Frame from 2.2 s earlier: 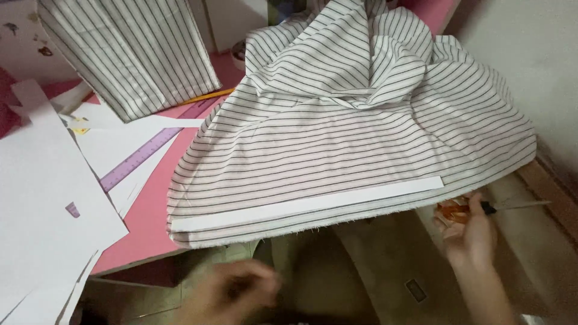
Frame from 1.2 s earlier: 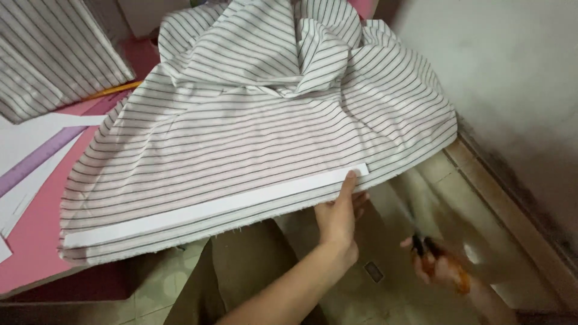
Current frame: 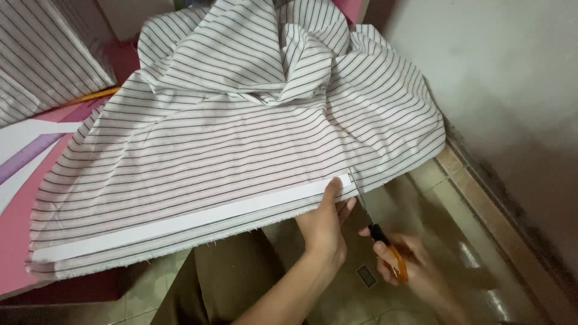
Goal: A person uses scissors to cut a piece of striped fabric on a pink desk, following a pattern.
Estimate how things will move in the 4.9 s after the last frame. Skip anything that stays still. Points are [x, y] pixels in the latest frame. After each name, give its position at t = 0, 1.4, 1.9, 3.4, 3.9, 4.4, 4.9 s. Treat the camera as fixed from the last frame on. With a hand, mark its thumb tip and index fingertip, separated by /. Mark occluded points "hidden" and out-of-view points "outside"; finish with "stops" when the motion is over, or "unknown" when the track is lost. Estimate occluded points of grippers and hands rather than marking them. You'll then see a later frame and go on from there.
orange-handled scissors: [377, 233] [367, 212] [362, 189] [364, 173] [355, 162] stops
long white paper strip: [199, 218] [199, 216] [197, 216] [188, 219] [183, 221] [183, 223] [184, 228]
left hand: [338, 178]/[333, 184] [337, 175]/[340, 183] [335, 174]/[330, 196] [342, 167]/[331, 178] [351, 175]/[338, 182] [351, 180]/[336, 185] [353, 188]/[335, 189]
right hand: [377, 246]/[359, 238] [360, 222]/[353, 226] [356, 193]/[349, 211] [363, 150]/[361, 170] [347, 145]/[345, 163] [345, 152]/[342, 169] [339, 165]/[335, 180]

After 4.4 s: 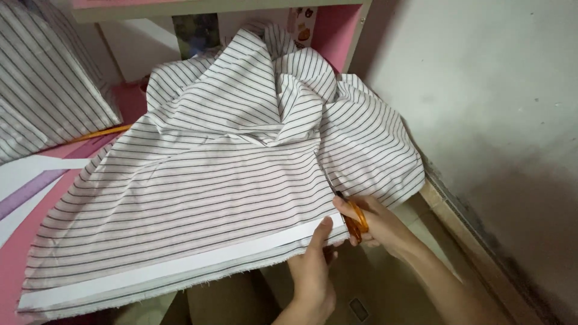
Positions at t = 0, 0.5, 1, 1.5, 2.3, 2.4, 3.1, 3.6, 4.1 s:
orange-handled scissors: [346, 204] [345, 204] [355, 248] [349, 242] [317, 119] [303, 110] [317, 86] [309, 151] [335, 183]
large piece of striped fabric: [241, 170] [241, 171] [239, 177] [239, 177] [242, 167] [242, 159] [249, 142] stops
long white paper strip: [187, 263] [187, 268] [174, 296] [173, 297] [258, 258] [234, 244] [106, 263] outside hidden
left hand: [343, 218]/[328, 222] [345, 226]/[327, 226] [326, 264]/[311, 257] [325, 264]/[317, 259] [276, 227]/[242, 219] [251, 210]/[236, 208] [260, 217]/[255, 198] [4, 241]/[54, 264] [88, 205]/[89, 178]
right hand: [336, 193]/[334, 208] [331, 204]/[328, 218] [354, 253]/[348, 263] [339, 242]/[335, 256] [320, 137]/[318, 107] [307, 129]/[305, 100] [311, 114]/[308, 96] [306, 164]/[299, 147] [318, 203]/[327, 200]

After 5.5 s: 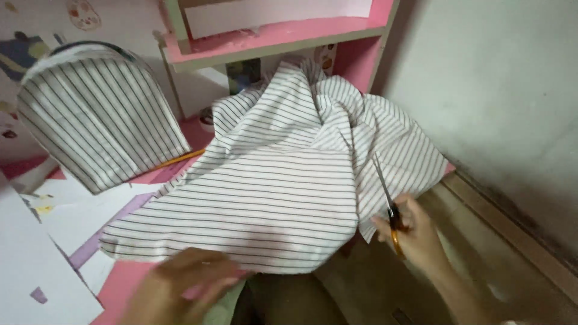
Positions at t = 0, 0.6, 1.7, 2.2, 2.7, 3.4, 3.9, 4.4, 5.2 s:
orange-handled scissors: [393, 213] [393, 270] [353, 237] [352, 252] [352, 237] [352, 233] [353, 233] [357, 221] [354, 221]
left hand: [232, 281]/[244, 269] [300, 241]/[323, 220] [328, 174]/[320, 152] [319, 179]/[298, 150] [307, 244]/[329, 224] [310, 247]/[329, 224] [310, 246]/[327, 223] [312, 252]/[331, 230] [318, 260]/[338, 237]
right hand: [373, 222]/[389, 213] [389, 272]/[379, 278] [343, 241]/[345, 257] [337, 251]/[340, 263] [337, 234]/[327, 235] [336, 231]/[340, 246] [335, 232]/[336, 245] [337, 213]/[340, 231] [337, 211]/[333, 222]

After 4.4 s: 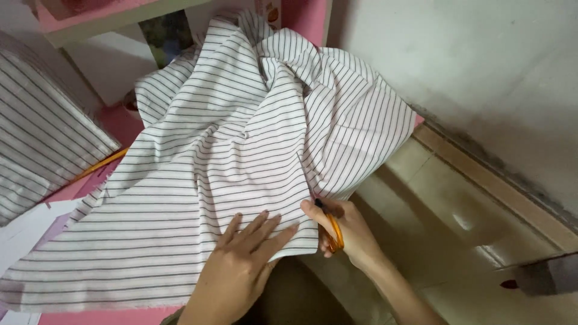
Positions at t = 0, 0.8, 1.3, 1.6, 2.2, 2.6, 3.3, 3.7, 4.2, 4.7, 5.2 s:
orange-handled scissors: [323, 209] [320, 210] [327, 211] [329, 203] [324, 194] [320, 188] [369, 217] [246, 95] [189, 97] [216, 54] [297, 81]
large piece of striped fabric: [242, 167] [242, 167] [242, 167] [242, 167] [242, 167] [242, 167] [242, 167] [243, 155] [240, 138] [244, 120] [248, 119]
left hand: [276, 254]/[294, 227] [285, 260]/[303, 233] [285, 258]/[301, 230] [283, 257]/[299, 229] [277, 259]/[291, 232] [275, 260]/[289, 233] [276, 296]/[269, 243] [79, 234]/[42, 219] [47, 235]/[41, 226] [148, 193]/[112, 135] [185, 267]/[190, 217]
right hand: [299, 205]/[306, 222] [298, 202]/[297, 214] [308, 197]/[302, 220] [306, 193]/[320, 228] [299, 180]/[310, 208] [296, 171]/[291, 186] [346, 198]/[354, 228] [235, 109]/[236, 79] [203, 107]/[195, 105] [231, 67]/[202, 38] [298, 105]/[282, 83]

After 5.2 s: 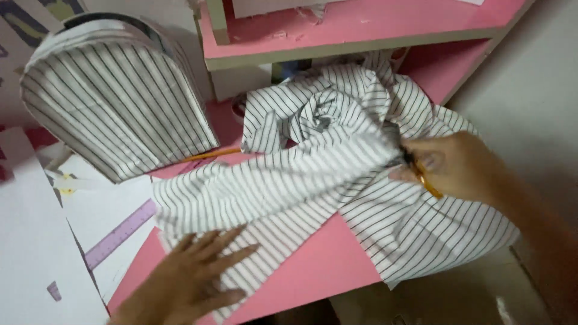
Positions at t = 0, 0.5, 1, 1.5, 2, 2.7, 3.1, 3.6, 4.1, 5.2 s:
orange-handled scissors: [409, 160] [330, 164] [379, 107] [390, 231] [352, 262] [330, 251] [331, 249] [331, 248] [332, 249] [333, 256]
large piece of striped fabric: [343, 176] [351, 182] [333, 176] [316, 180] [312, 186] [306, 184] stops
left hand: [245, 295]/[259, 245] [206, 216]/[204, 209] [229, 164]/[227, 121] [256, 270]/[264, 227] [271, 253]/[277, 234] [275, 255]/[281, 244] [280, 251]/[281, 243] [274, 249]/[280, 240] [278, 254]/[282, 237] [277, 253]/[282, 244]
right hand: [400, 184]/[391, 152] [332, 185]/[326, 168] [369, 78]/[376, 85] [377, 253]/[367, 230] [341, 280]/[353, 284] [316, 268]/[332, 271] [318, 268]/[329, 271] [318, 265]/[325, 267] [320, 267]/[327, 271] [320, 269]/[331, 279]

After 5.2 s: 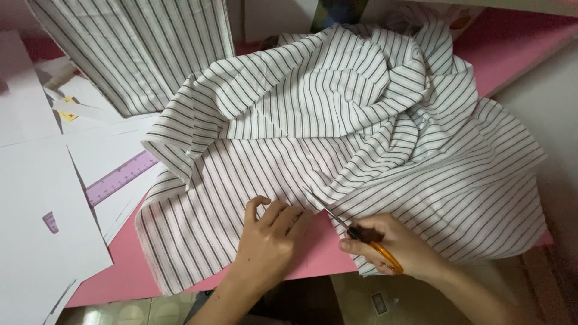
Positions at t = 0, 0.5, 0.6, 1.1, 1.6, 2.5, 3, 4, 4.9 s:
orange-handled scissors: [359, 235] [359, 237] [360, 236] [361, 240] [362, 242] [357, 236] [348, 230] [346, 233] [345, 235]
right hand: [344, 246]/[352, 257] [341, 249]/[357, 259] [340, 249]/[356, 259] [341, 253]/[355, 264] [343, 254]/[356, 265] [335, 246]/[357, 260] [327, 239]/[344, 252] [328, 245]/[341, 256] [326, 245]/[336, 258]

